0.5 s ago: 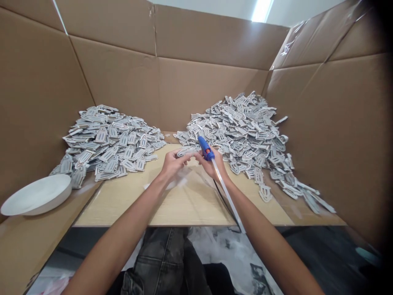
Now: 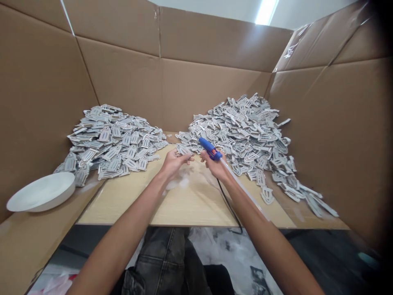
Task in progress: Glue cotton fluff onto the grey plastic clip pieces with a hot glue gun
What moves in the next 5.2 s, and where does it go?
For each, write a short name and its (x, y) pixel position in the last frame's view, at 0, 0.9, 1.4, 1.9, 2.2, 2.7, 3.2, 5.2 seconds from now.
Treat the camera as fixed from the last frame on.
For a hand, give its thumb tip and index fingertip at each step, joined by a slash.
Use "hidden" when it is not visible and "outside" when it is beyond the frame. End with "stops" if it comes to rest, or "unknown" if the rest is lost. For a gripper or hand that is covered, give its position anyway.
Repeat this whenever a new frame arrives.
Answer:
blue hot glue gun: (210, 149) (204, 154) (201, 156) (211, 149) (205, 153) (202, 156) (203, 154) hidden
grey plastic clip piece: (184, 151) (184, 154) (183, 151) (179, 150) (184, 153) (185, 156) (186, 156) (196, 158)
left hand: (195, 153)/(189, 153) (194, 154)/(189, 157) (191, 155)/(189, 156) (183, 154)/(181, 155) (186, 151)/(183, 154) (187, 151)/(185, 155) (187, 152)/(184, 154) (199, 164)/(197, 154)
right hand: (201, 150)/(201, 155) (197, 155)/(205, 170) (193, 159)/(200, 167) (204, 148)/(209, 159) (198, 154)/(203, 166) (196, 157)/(202, 167) (196, 156)/(204, 171) unknown

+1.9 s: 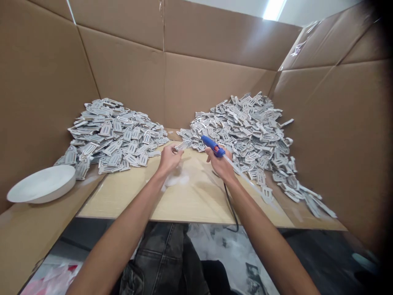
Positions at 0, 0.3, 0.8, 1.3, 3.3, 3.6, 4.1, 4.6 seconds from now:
blue hot glue gun: (213, 147) (206, 151) (204, 153) (205, 152) hidden (218, 147) stops
grey plastic clip piece: (181, 147) (186, 150) (187, 153) (187, 153) (198, 156) (195, 157) (98, 92) hidden
left hand: (184, 151)/(182, 152) (187, 148)/(185, 151) (189, 148)/(187, 152) (189, 149)/(186, 151) (200, 161)/(198, 151) (196, 163)/(193, 155) (126, 115)/(117, 102) (127, 137)/(129, 136)
right hand: (206, 146)/(211, 157) (200, 151)/(205, 164) (198, 155)/(203, 165) (198, 154)/(205, 168) unknown

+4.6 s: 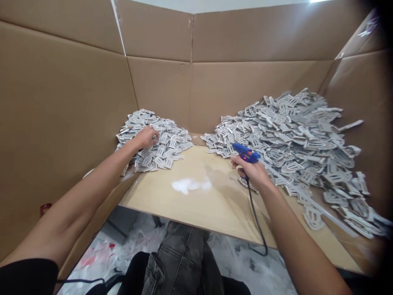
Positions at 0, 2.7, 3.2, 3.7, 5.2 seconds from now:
left hand: (156, 142)/(158, 141) (170, 155)/(171, 156) outside unknown
right hand: (230, 156)/(233, 162) (233, 154)/(239, 159) (233, 154)/(240, 157) (232, 155)/(238, 158) (231, 156)/(236, 160)

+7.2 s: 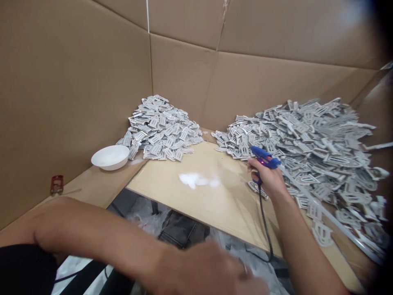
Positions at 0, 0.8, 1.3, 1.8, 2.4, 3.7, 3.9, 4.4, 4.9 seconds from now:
blue hot glue gun: (265, 158) (255, 159) (264, 163) (263, 164) (274, 158) (264, 156) (266, 156) (273, 157) (278, 156)
grey plastic clip piece: hidden hidden hidden hidden hidden (217, 152) (208, 159) stops
grey plastic clip piece: hidden hidden hidden hidden (257, 173) (257, 173) (257, 173) (257, 173) (250, 168)
right hand: (245, 157)/(251, 162) (239, 161)/(243, 168) (260, 167)/(266, 167) (262, 170)/(263, 164) (269, 163)/(270, 163) (249, 159)/(253, 160) (251, 158)/(255, 161) (255, 156)/(260, 160) (257, 155)/(264, 160)

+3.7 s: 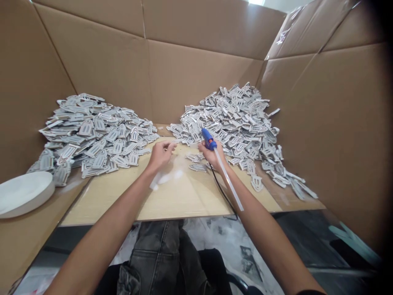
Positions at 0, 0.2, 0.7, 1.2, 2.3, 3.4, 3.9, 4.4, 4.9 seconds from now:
blue hot glue gun: (209, 139) (210, 139) (215, 138) (218, 136) (202, 142) (197, 144) (195, 146) (197, 145) (197, 142)
grey plastic clip piece: (170, 146) (163, 155) stops
grey plastic clip piece: (194, 157) (194, 157) (194, 157) (194, 153) (184, 146) (172, 143) stops
left hand: (177, 143)/(177, 147) (165, 132)/(163, 145) (191, 158)/(188, 151) (193, 157)/(194, 159) (193, 147)/(187, 141) (186, 147)/(180, 147) (184, 151)/(182, 149) (184, 151)/(183, 150) (182, 149)/(177, 144)
right hand: (198, 144)/(203, 145) (199, 144)/(204, 145) (202, 141)/(207, 143) (203, 140)/(210, 142) (191, 145)/(197, 147) (194, 144)/(193, 155) (191, 146)/(194, 160) (191, 146)/(200, 162) (188, 146)/(196, 150)

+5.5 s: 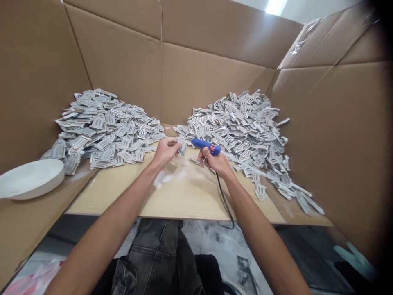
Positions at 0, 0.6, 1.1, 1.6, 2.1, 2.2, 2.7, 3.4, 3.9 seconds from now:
grey plastic clip piece: hidden hidden hidden hidden (165, 154) (165, 154) (170, 152) (176, 151) (177, 149)
left hand: (184, 143)/(180, 148) (186, 145)/(182, 150) (186, 145)/(182, 149) (184, 147)/(181, 152) (145, 113)/(141, 112) (154, 127)/(153, 127) (169, 157)/(171, 150) (179, 153)/(176, 153) (188, 153)/(183, 150)
right hand: (203, 144)/(200, 158) (198, 147)/(199, 161) (196, 148)/(202, 163) (194, 148)/(203, 155) (200, 144)/(207, 153) (200, 144)/(207, 154) (194, 157)/(200, 157) stops

